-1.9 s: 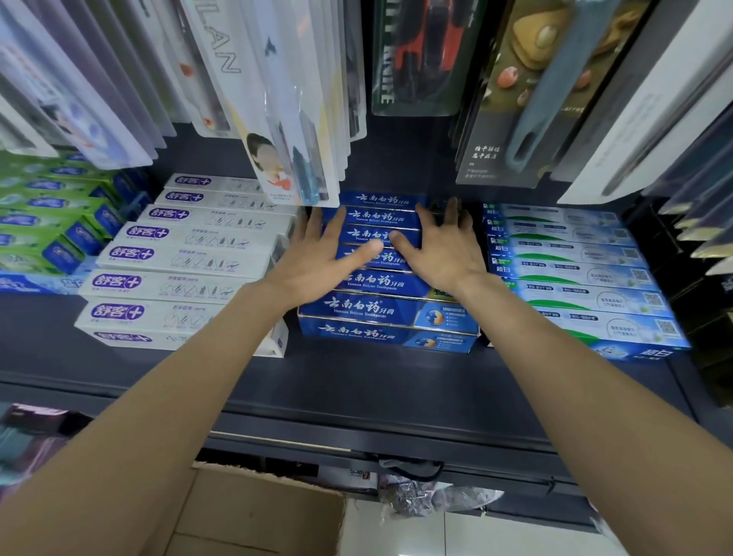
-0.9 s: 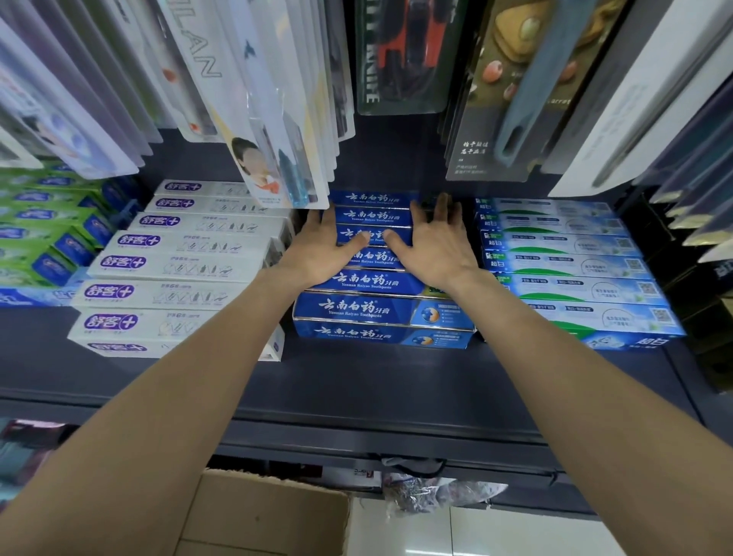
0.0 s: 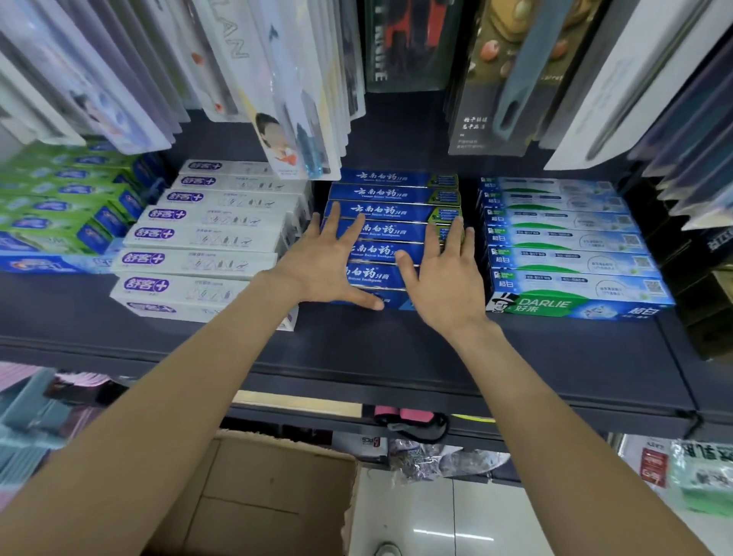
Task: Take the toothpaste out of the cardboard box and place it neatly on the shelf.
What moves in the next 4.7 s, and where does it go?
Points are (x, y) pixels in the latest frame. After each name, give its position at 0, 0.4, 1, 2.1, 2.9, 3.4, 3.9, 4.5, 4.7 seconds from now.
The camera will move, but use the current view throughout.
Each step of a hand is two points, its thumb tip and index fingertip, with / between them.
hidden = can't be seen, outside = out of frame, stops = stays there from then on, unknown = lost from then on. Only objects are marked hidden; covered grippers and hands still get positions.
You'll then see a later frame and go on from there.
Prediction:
stack of dark blue toothpaste boxes: (392, 238) (409, 227) stops
stack of green and blue Crest toothpaste boxes: (74, 206) (74, 206) (74, 206) (74, 206) (74, 206) (74, 206) (74, 206) (93, 204) (90, 205)
left hand: (383, 304)/(359, 208) (357, 305)/(352, 267) (134, 337)/(68, 280) (180, 304)/(177, 210) (185, 307)/(179, 213) (188, 307)/(182, 212) (38, 275)/(20, 235) (26, 257)/outside (11, 256)/outside
right hand: (401, 251)/(437, 222) (395, 257)/(417, 221) (223, 325)/(237, 272) (226, 214)/(251, 187) (243, 187)/(268, 164) (243, 188)/(268, 165) (112, 236)/(127, 203) (146, 285)/(122, 245) (119, 285)/(112, 242)

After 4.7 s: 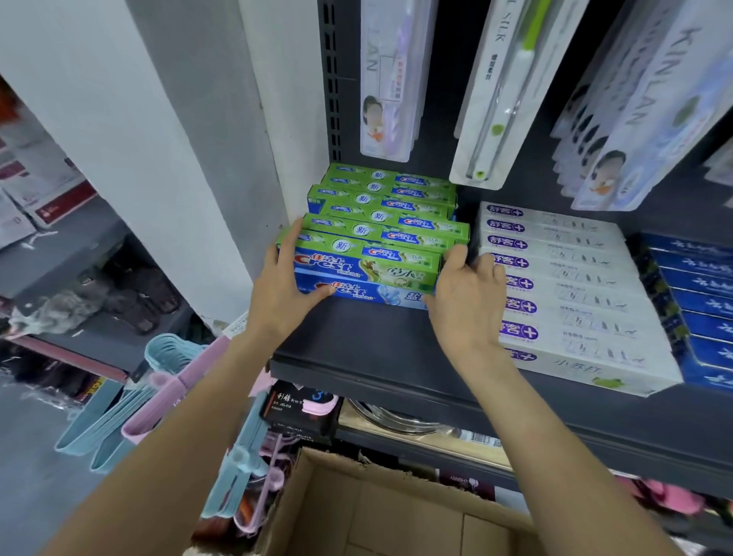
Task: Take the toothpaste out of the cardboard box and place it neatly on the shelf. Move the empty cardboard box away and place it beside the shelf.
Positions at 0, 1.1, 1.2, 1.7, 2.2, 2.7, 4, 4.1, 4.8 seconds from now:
stack of green and blue Crest toothpaste boxes: (376, 234) (374, 235) (374, 236) (377, 235) (378, 235) (375, 237) (377, 232) (377, 232) (370, 254)
left hand: (335, 282)/(300, 217) (337, 204)/(312, 182) (341, 215)/(315, 183) (344, 214)/(322, 184) (350, 204)/(326, 172) (352, 205)/(329, 170) (307, 234)/(312, 230) (307, 234)/(312, 233) (315, 306)/(327, 294)
right hand: (441, 327)/(458, 284) (407, 222)/(443, 185) (404, 221)/(439, 184) (410, 218)/(436, 186) (405, 211)/(435, 180) (398, 211)/(430, 182) (417, 250)/(452, 224) (417, 250)/(452, 224) (463, 353)/(459, 317)

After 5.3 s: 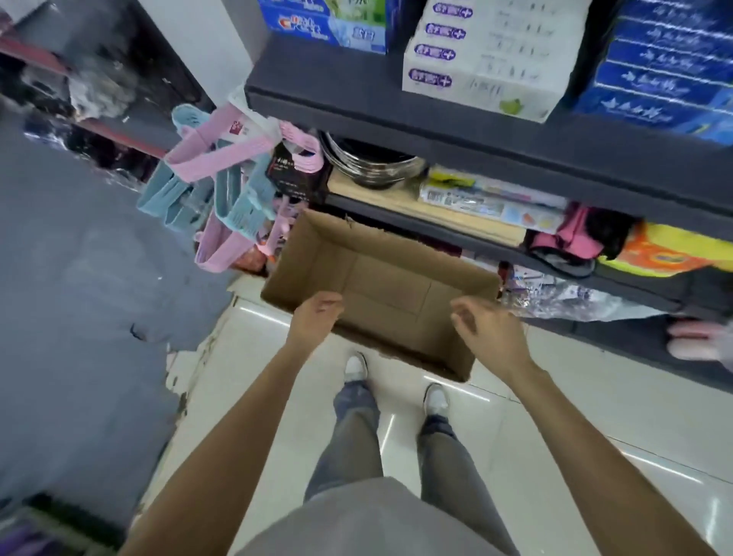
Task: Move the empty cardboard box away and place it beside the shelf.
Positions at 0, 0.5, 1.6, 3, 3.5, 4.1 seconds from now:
large empty cardboard box: (384, 292) (381, 296) outside outside outside outside
left hand: (343, 310)/(344, 304) (368, 340)/(357, 342) outside outside outside outside
right hand: (454, 315)/(451, 306) (455, 337)/(478, 329) (454, 447)/(427, 407) outside outside outside

